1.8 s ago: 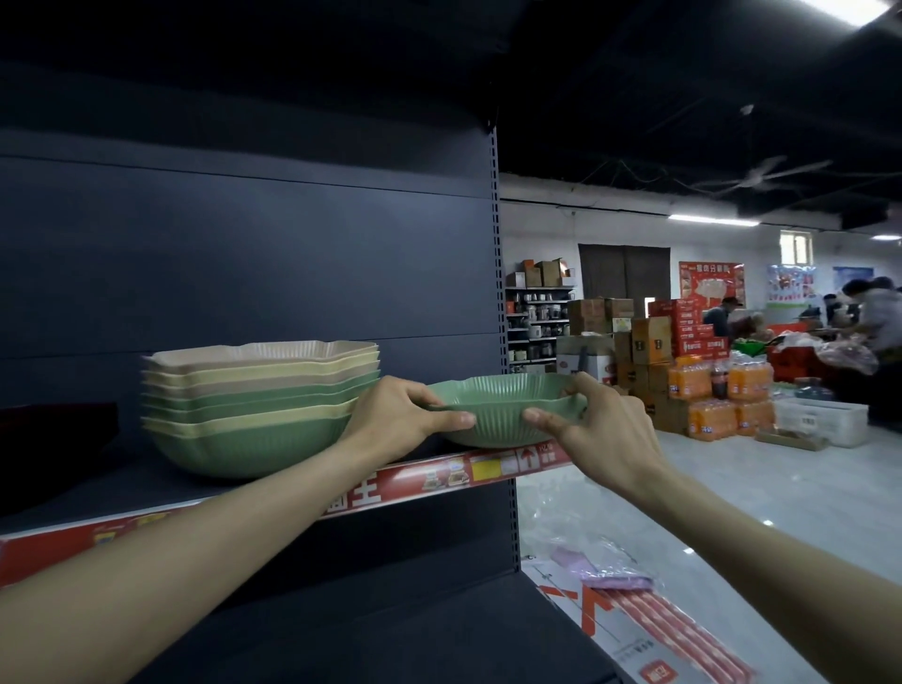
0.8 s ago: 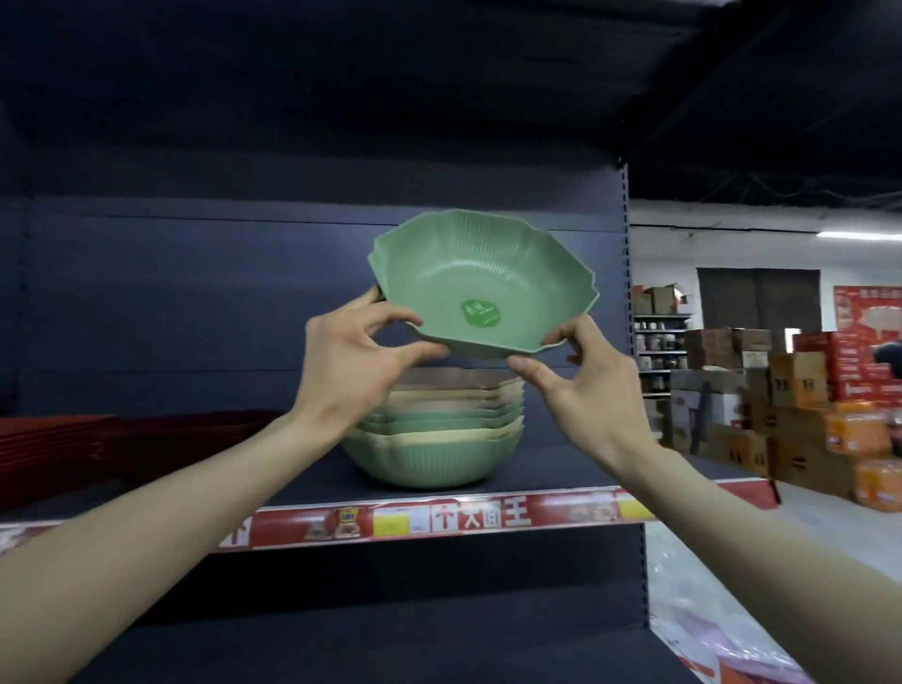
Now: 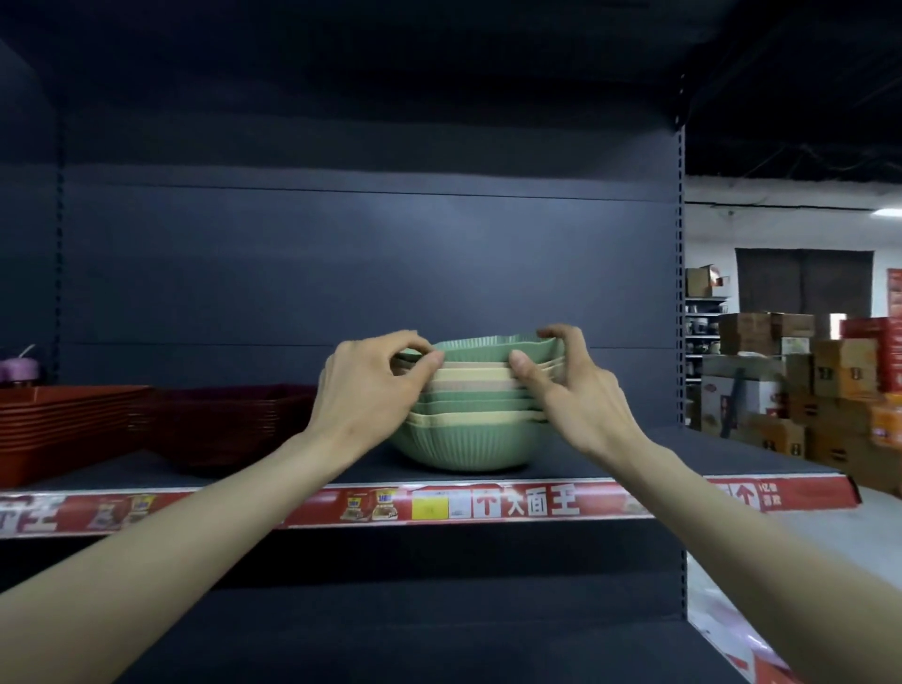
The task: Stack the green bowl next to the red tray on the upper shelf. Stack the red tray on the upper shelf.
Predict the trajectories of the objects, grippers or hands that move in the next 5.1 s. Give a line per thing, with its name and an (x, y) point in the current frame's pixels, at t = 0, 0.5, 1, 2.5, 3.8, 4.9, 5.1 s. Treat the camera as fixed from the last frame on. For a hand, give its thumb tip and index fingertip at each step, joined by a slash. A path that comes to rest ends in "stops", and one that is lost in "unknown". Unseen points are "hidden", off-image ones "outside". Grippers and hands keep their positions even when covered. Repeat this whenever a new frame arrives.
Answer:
stack of pastel bowls: (472, 417) (473, 407) (476, 410) (474, 410) (478, 407) (487, 393) (487, 393)
stack of red rectangular trays: (63, 430) (63, 430) (63, 430) (63, 430) (63, 430) (63, 430) (25, 434)
left hand: (438, 350)/(432, 350) (425, 342)/(392, 323) (418, 358)/(381, 326) (426, 368)/(374, 331) (392, 365)/(388, 349) outside outside
right hand: (516, 347)/(537, 334) (530, 356)/(563, 336) (548, 367)/(570, 337) (546, 368)/(578, 336) (533, 370)/(532, 355) (20, 430)/(57, 427) outside/(21, 423)

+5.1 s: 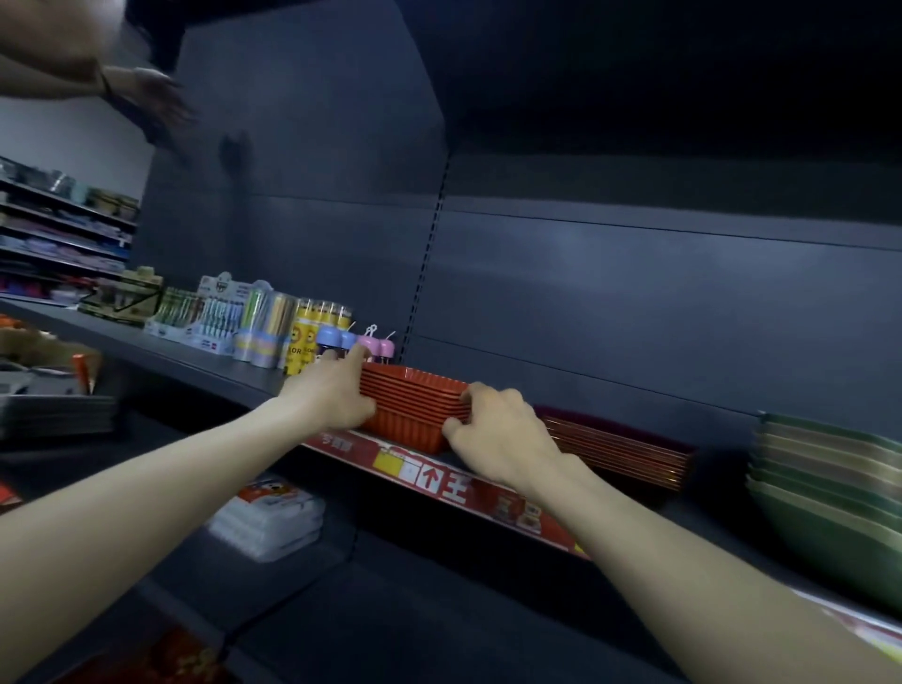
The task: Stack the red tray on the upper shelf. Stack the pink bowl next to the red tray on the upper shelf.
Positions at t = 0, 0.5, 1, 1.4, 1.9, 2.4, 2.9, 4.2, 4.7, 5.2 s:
stack of red rectangular trays: (413, 406) (414, 406) (409, 405) (415, 403) (420, 398) (423, 398) (424, 397) (451, 402) stops
left hand: (370, 404)/(367, 360) (362, 407)/(360, 372) (361, 405)/(365, 385) (364, 405)/(360, 383) (377, 399)/(361, 396) (387, 401)/(359, 398) (375, 406)/(366, 396) (544, 391)/(541, 371) (565, 391)/(551, 408) (588, 445)/(551, 418)
right hand: (451, 417)/(465, 410) (423, 411)/(462, 392) (429, 405)/(452, 408) (430, 405)/(474, 401) (433, 412)/(475, 407) (441, 412)/(466, 420) (435, 411)/(466, 405) (622, 398)/(614, 369) (685, 440)/(677, 424) (655, 455)/(689, 436)

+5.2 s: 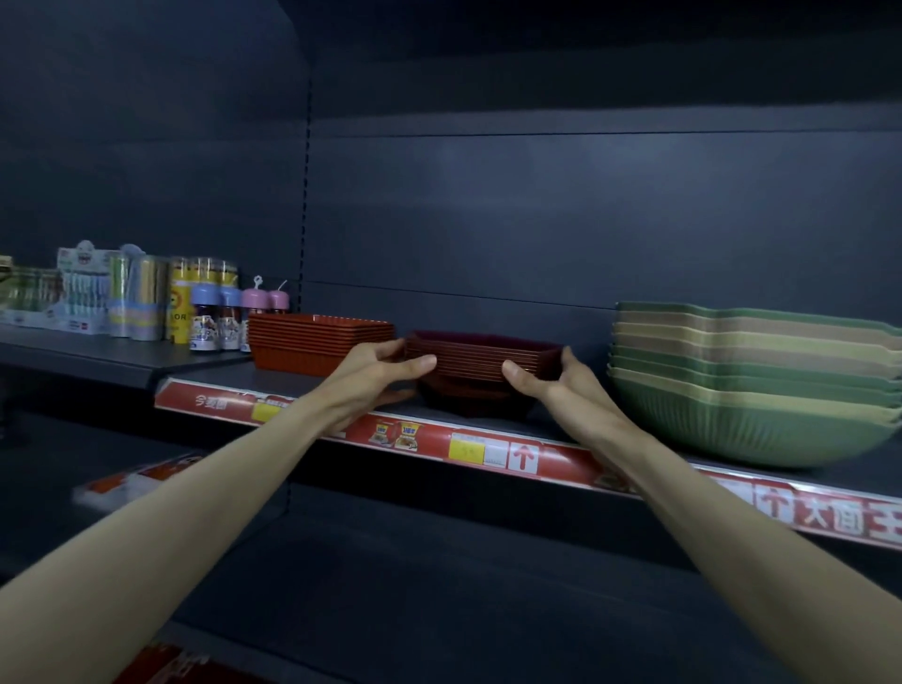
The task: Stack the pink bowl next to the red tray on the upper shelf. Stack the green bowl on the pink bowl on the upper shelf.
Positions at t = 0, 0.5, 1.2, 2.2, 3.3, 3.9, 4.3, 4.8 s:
stack of dark maroon bowls: (479, 372) (480, 371) (466, 366) (453, 357) (444, 356) (435, 355) stops
left hand: (442, 360)/(427, 341) (443, 344)/(430, 332) (415, 348)/(387, 321) (439, 353)/(362, 320) (433, 354)/(376, 331) (426, 348)/(366, 328) (426, 349)/(365, 330) (398, 357)/(405, 343)
right hand: (504, 358)/(558, 338) (511, 353)/(557, 334) (516, 368)/(518, 358) (469, 365)/(511, 350) (465, 363)/(491, 346) (462, 359)/(485, 342) (467, 361)/(487, 346) (472, 357)/(490, 343)

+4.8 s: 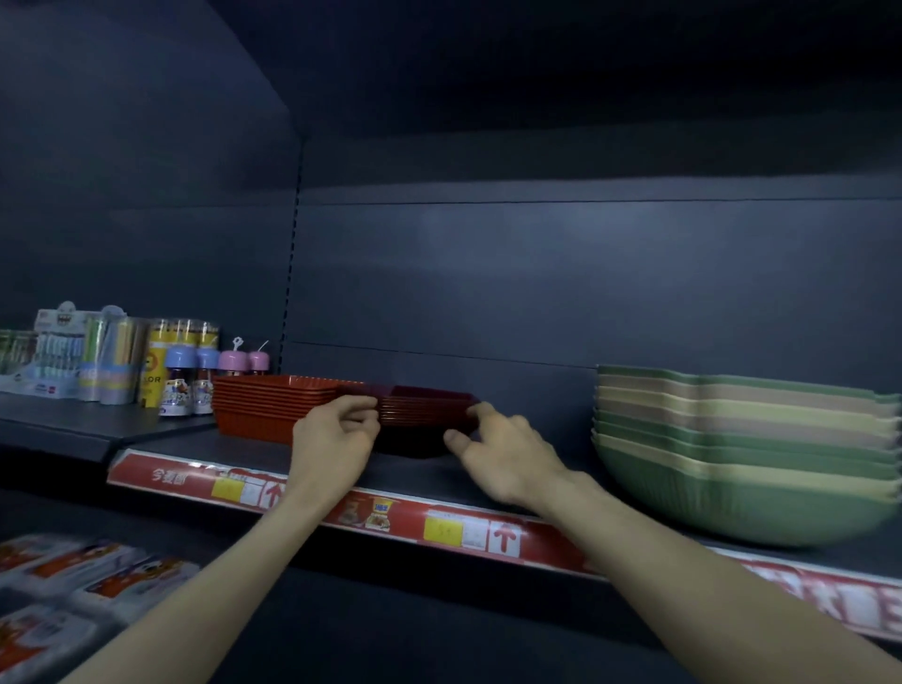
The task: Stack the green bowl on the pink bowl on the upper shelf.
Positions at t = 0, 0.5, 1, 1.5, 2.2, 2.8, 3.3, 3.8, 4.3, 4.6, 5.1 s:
green ribbed bowl: (747, 381) (747, 381) (747, 381) (759, 380) (698, 378) (631, 374) (632, 373) (632, 372) (629, 372) (605, 370) (587, 369)
stack of pastel bowls: (744, 460) (744, 460) (744, 460) (759, 462) (695, 454) (631, 448) (631, 446) (630, 445) (627, 444) (603, 437) (586, 429)
left hand: (372, 425)/(380, 409) (576, 392)/(576, 375) (675, 346)/(603, 340) (684, 354)/(597, 346) (680, 457)/(622, 400) (613, 442)/(560, 407) (601, 420)/(547, 404) (615, 463)/(554, 419) (603, 462)/(557, 437) (574, 452)/(537, 433) (566, 442)/(528, 431)
right hand: (448, 425)/(469, 408) (623, 410)/(615, 386) (893, 386)/(877, 399) outside/(855, 403) (790, 441)/(771, 409) (705, 451)/(702, 413) (706, 445)/(704, 406) (702, 467)/(698, 419) (698, 475)/(692, 419) (642, 457)/(660, 410) (624, 447)/(639, 416)

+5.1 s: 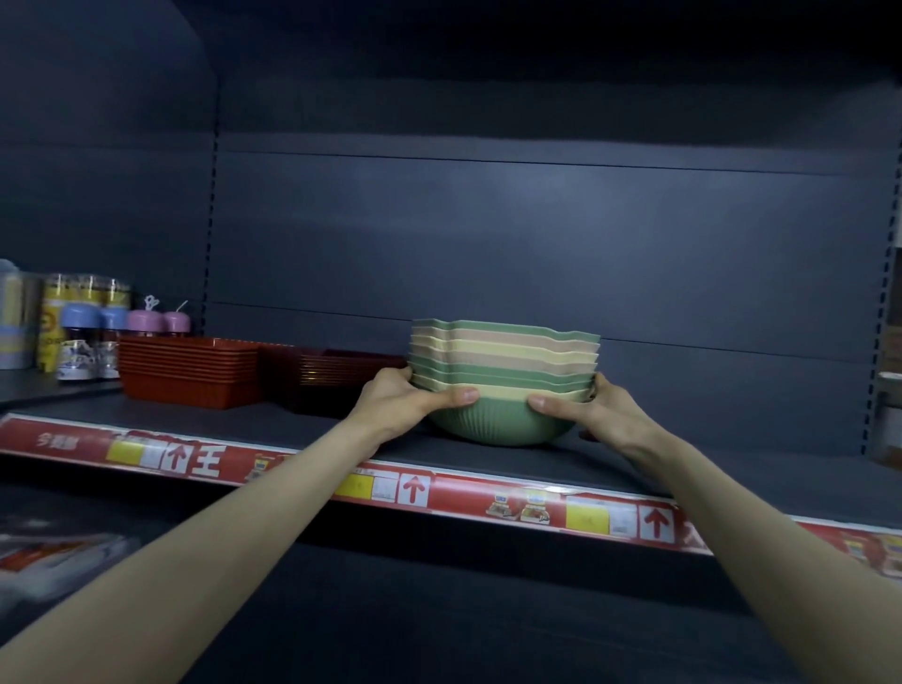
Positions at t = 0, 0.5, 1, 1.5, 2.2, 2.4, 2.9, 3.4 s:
left hand: (480, 398)/(449, 389) (482, 388)/(441, 384) (470, 398)/(449, 372) (479, 390)/(442, 356) (458, 345)/(408, 314) (455, 306)/(414, 310) (454, 310)/(419, 317) (444, 412)/(446, 397)
right hand: (536, 402)/(555, 374) (533, 401)/(557, 374) (538, 403)/(560, 371) (548, 398)/(567, 374) (536, 374)/(580, 334) (535, 349)/(578, 330) (542, 353)/(590, 345) (561, 425)/(575, 402)

